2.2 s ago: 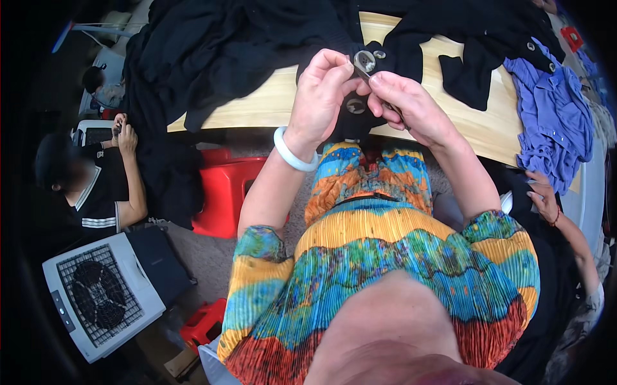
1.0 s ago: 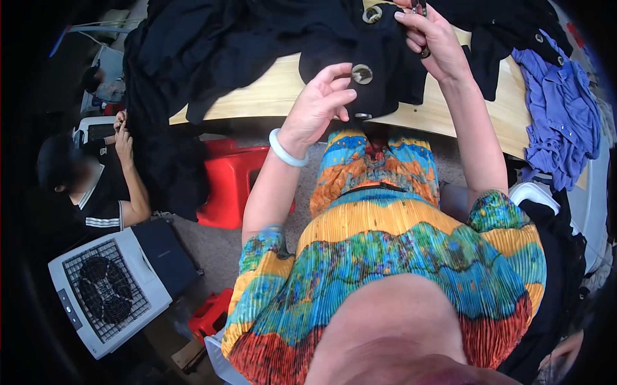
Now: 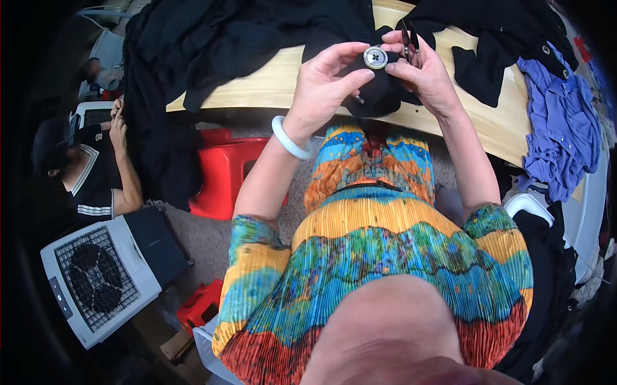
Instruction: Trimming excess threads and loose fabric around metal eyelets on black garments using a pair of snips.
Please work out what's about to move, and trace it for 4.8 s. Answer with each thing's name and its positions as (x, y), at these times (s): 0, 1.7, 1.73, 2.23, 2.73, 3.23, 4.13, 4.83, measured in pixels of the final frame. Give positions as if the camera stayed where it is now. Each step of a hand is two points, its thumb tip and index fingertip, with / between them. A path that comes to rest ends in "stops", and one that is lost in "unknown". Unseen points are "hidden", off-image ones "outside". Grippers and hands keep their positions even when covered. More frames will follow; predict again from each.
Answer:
thread snips: (411, 44) (406, 56) (406, 56) (407, 64) (402, 85) (399, 87) (387, 66) (490, 8)
black cardigan with large buttons: (366, 72) (368, 81) (367, 81) (371, 83) (365, 53) (366, 55) (366, 76) (386, 52)
left hand: (369, 73)/(368, 47) (349, 68)/(353, 65) (348, 67)/(352, 65) (361, 83)/(360, 60) (370, 81)/(368, 57) (373, 85)/(371, 62) (344, 88)/(359, 72) (386, 88)/(373, 71)
right hand: (389, 65)/(386, 39) (381, 75)/(382, 52) (382, 76)/(383, 53) (395, 71)/(405, 53) (397, 94)/(405, 76) (398, 92)/(402, 79) (380, 77)/(371, 61) (459, 8)/outside

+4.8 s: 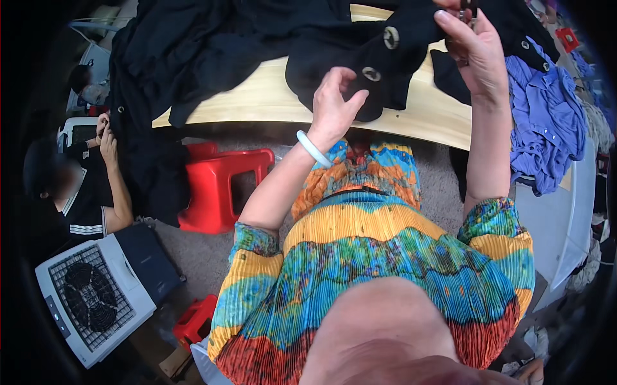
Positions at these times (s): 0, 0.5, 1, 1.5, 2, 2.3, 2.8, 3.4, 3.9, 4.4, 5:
thread snips: (468, 10) hidden (451, 52) (450, 44) (418, 44) (388, 82) (389, 98) (396, 58) (418, 32) (409, 48) (392, 64)
black cardigan with large buttons: (366, 60) (402, 28) (368, 80) (370, 87) (371, 91) (364, 95) (365, 93) (359, 92) (367, 86) (361, 90) (359, 86)
left hand: (367, 95)/(354, 79) (387, 44)/(384, 29) (336, 97)/(340, 87) (371, 63)/(369, 60) (363, 56)/(365, 63) (351, 49)/(352, 52) (365, 59)/(368, 67) (330, 36)/(338, 46) (348, 95)/(345, 74) (334, 82)/(337, 66) (355, 90)/(345, 68)

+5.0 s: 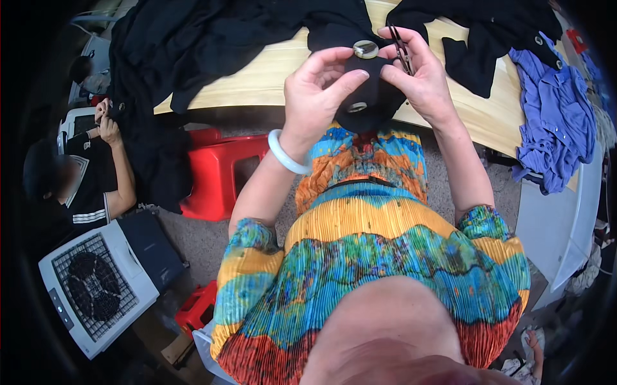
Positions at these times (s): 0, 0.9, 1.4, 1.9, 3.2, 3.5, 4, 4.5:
thread snips: (402, 50) (402, 64) (370, 75) (370, 70) outside (530, 3) (449, 45) (439, 18)
black cardigan with large buttons: (366, 72) (361, 80) (358, 85) (364, 86) (378, 47) (358, 15) (368, 71) (373, 64)
left hand: (363, 76)/(352, 53) (340, 63)/(339, 65) (352, 59)/(355, 60) (361, 68)/(362, 69) (363, 69)/(351, 52) (287, 11)/outside (350, 68)/(355, 52) (383, 88)/(380, 75)
right hand: (380, 69)/(383, 33) (383, 69)/(384, 51) (381, 79)/(372, 86) (380, 74)/(380, 85) outside outside (437, 54)/(432, 43) (421, 29)/(419, 21)

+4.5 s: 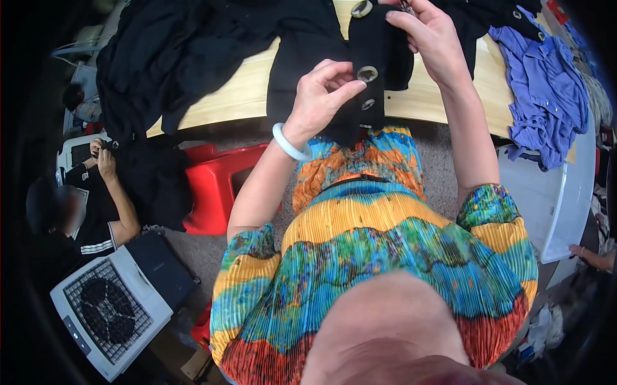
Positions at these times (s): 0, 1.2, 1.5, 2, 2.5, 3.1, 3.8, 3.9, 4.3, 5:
thread snips: (406, 7) (377, 35) (364, 34) (359, 61) (358, 65) (360, 34) (363, 37) (373, 43) (358, 67) (355, 76)
black cardigan with large buttons: (347, 63) (348, 85) (346, 85) (340, 85) (341, 86) (328, 82) stops
left hand: (361, 85)/(356, 73) (356, 67)/(356, 50) (354, 62)/(353, 53) (323, 49)/(328, 49) (325, 52)/(329, 51) (277, 49)/(287, 49) (302, 58)/(326, 50) (297, 61)/(324, 51) (301, 58)/(326, 48) (307, 59)/(323, 48)
right hand: (389, 20)/(387, 13) (359, 54)/(355, 34) (349, 53)/(345, 34) (360, 71)/(368, 58) (357, 71)/(362, 61) (352, 45)/(345, 28) (349, 50)/(351, 30) (356, 49)/(362, 31) (347, 78)/(356, 54) (342, 83)/(352, 71)

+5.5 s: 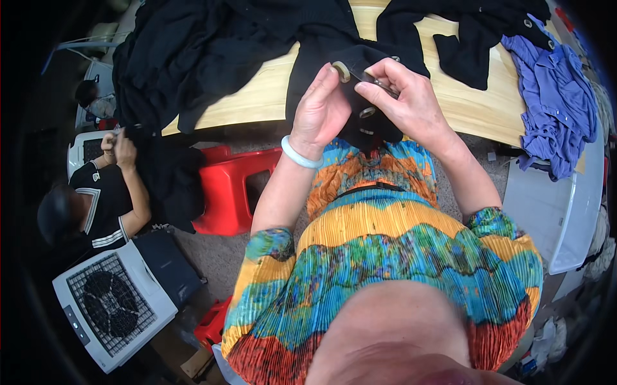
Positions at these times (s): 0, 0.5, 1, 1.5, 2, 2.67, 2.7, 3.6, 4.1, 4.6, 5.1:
thread snips: (376, 84) (397, 49) (386, 38) (401, 40) outside (405, 49) (406, 51) (399, 53) (398, 57) (388, 84) (394, 86)
black cardigan with large buttons: (352, 89) (360, 82) (357, 79) (360, 81) (372, 59) (367, 81) (366, 81) (363, 85) (364, 85) (362, 91) (362, 94)
left hand: (333, 66)/(345, 58) (332, 62)/(344, 53) (332, 45)/(347, 40) (341, 31)/(358, 35) (380, 72)/(390, 45) (370, 70)/(372, 52) (371, 69)/(372, 52) (363, 50)/(362, 39) (355, 49)/(351, 49) (356, 40)/(358, 44) (361, 47)/(364, 50)
right hand: (362, 87)/(371, 80) (381, 56)/(389, 43) (376, 48)/(375, 30) (377, 49)/(376, 34) outside (383, 65)/(381, 31) (383, 65)/(382, 34) (375, 64)/(380, 35) (376, 70)/(379, 42) (386, 73)/(374, 82) (387, 66)/(375, 76)

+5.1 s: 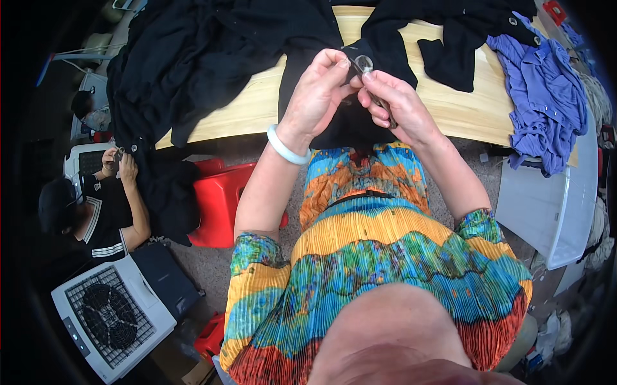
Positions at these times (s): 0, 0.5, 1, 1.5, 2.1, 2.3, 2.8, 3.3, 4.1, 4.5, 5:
thread snips: (376, 94) (381, 70) (406, 72) (410, 80) (414, 71) (400, 71) (407, 69) (388, 78) (393, 81) (358, 108) (353, 107)
black cardigan with large buttons: (345, 104) (345, 104) (353, 96) (352, 95) (356, 105) (355, 105) (352, 102) (345, 99) (343, 99) (342, 91) (339, 84)
left hand: (342, 58)/(346, 61) (323, 43)/(330, 47) (340, 75)/(342, 60) (339, 81)/(346, 59) (355, 89)/(352, 57) (371, 96)/(361, 61) (347, 101)/(338, 70) (353, 101)/(349, 80) (341, 92)/(341, 94) (330, 97)/(329, 99) (336, 89)/(338, 91)
right hand: (368, 75)/(358, 86) (358, 79)/(366, 52) (385, 44)/(393, 52) (400, 60)/(388, 58) (377, 87)/(394, 52) (369, 86)/(391, 51) (381, 77)/(387, 57) (363, 97)/(370, 62) (375, 90)/(379, 74) (364, 111)/(355, 117) (362, 113)/(351, 123)

